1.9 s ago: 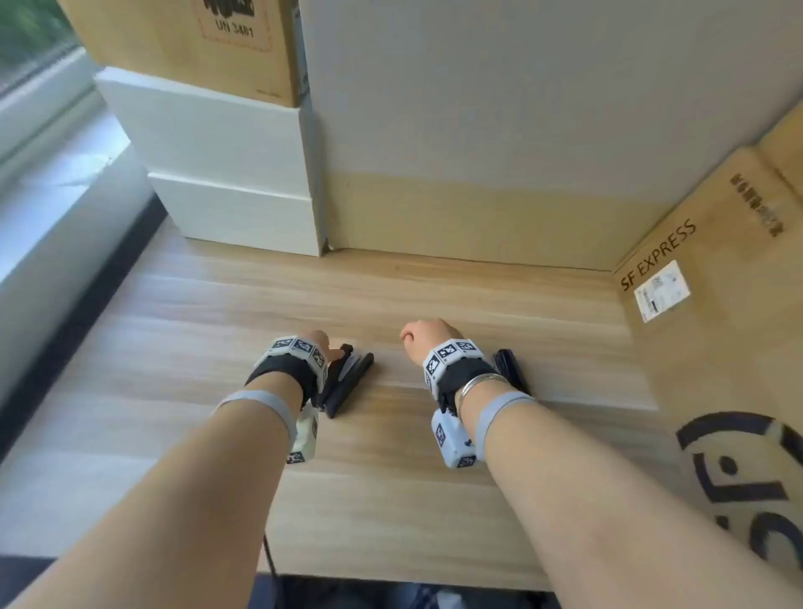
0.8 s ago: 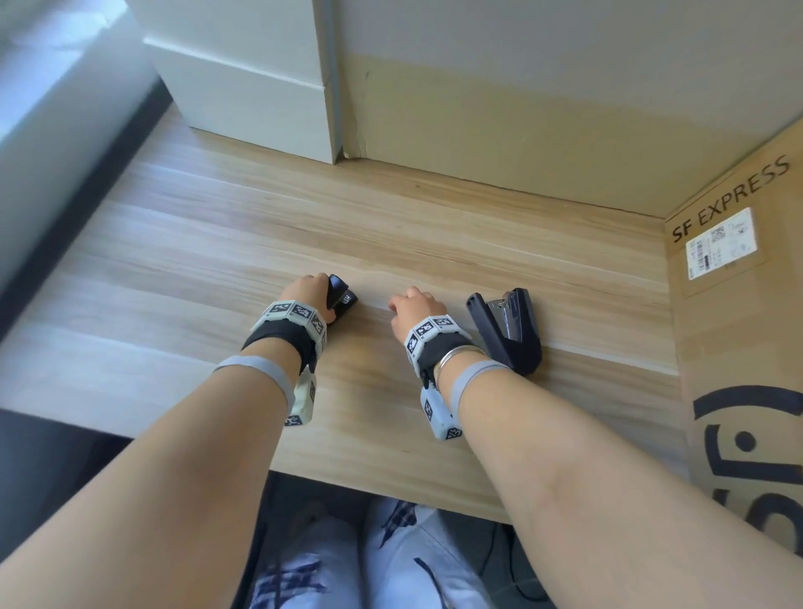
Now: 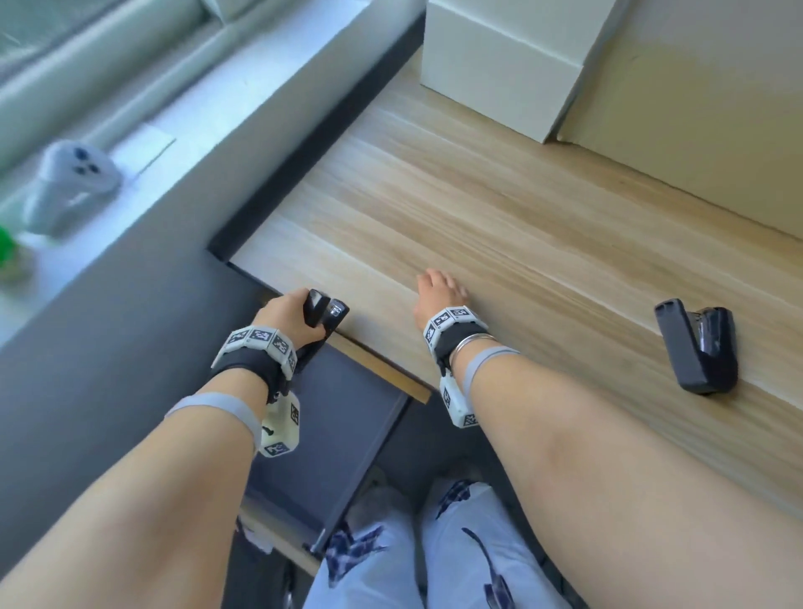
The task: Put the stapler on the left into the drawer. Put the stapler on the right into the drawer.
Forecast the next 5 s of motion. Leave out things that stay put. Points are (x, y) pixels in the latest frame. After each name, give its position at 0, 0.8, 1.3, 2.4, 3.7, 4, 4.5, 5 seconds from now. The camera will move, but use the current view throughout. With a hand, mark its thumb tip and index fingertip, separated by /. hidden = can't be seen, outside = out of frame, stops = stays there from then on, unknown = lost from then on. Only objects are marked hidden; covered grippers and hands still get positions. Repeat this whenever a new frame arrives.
small black stapler: (319, 320) (286, 389) (296, 384) hidden hidden hidden hidden hidden
large black stapler: (698, 348) (698, 348) (698, 348) (698, 348) (679, 337) (660, 333) (595, 315) (380, 317)
left hand: (322, 327)/(310, 312) (283, 401)/(277, 389) (292, 397)/(289, 383) (302, 343)/(298, 341) (534, 295)/(526, 299) (531, 294)/(523, 297) (471, 303)/(466, 306) (327, 325)/(325, 327)
right hand: (425, 297)/(422, 272) (389, 298)/(396, 261) (391, 300)/(397, 262) (408, 314)/(402, 287) (690, 340)/(708, 347) (672, 338)/(707, 325) (605, 331)/(624, 307) (387, 328)/(400, 293)

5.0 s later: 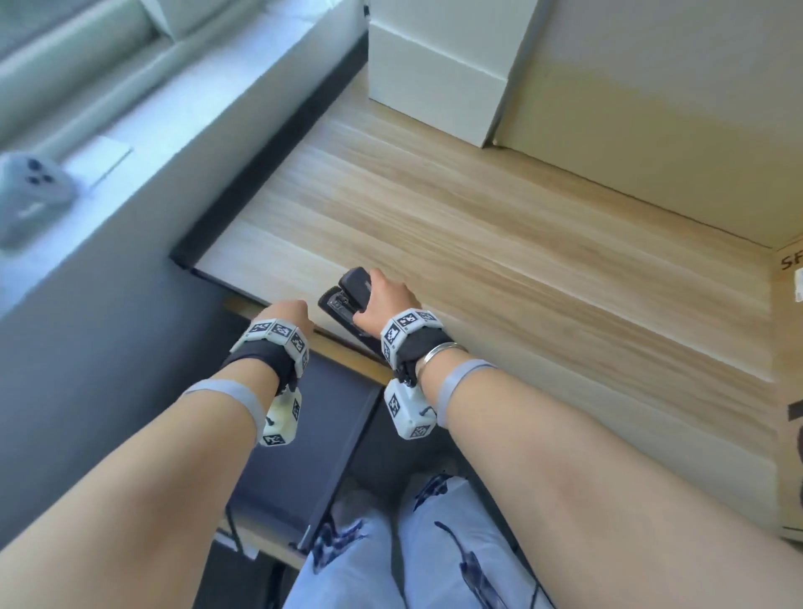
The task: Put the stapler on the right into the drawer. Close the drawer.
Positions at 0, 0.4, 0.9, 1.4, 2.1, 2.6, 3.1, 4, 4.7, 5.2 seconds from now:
large black stapler: (350, 305) (287, 370) (313, 405) (318, 410) (312, 419) (312, 419) (312, 419) hidden hidden hidden
gray drawer with wooden front: (301, 452) (301, 452) (301, 452) (301, 452) (301, 452) (301, 452) (278, 451) (302, 404) (309, 363) (302, 365)
left hand: (299, 319)/(297, 322) (231, 386)/(232, 391) (244, 425)/(247, 428) (248, 423)/(248, 426) (250, 425)/(252, 428) (222, 449)/(220, 452) (194, 556)/(199, 550) (273, 397)/(264, 422) (317, 346)/(307, 352) (320, 349)/(308, 354)
right hand: (358, 313)/(367, 282) (292, 372)/(305, 354) (311, 405)/(327, 402) (308, 413)/(329, 417) (323, 398)/(339, 396) (332, 315)/(328, 316) (370, 309)/(364, 280) stops

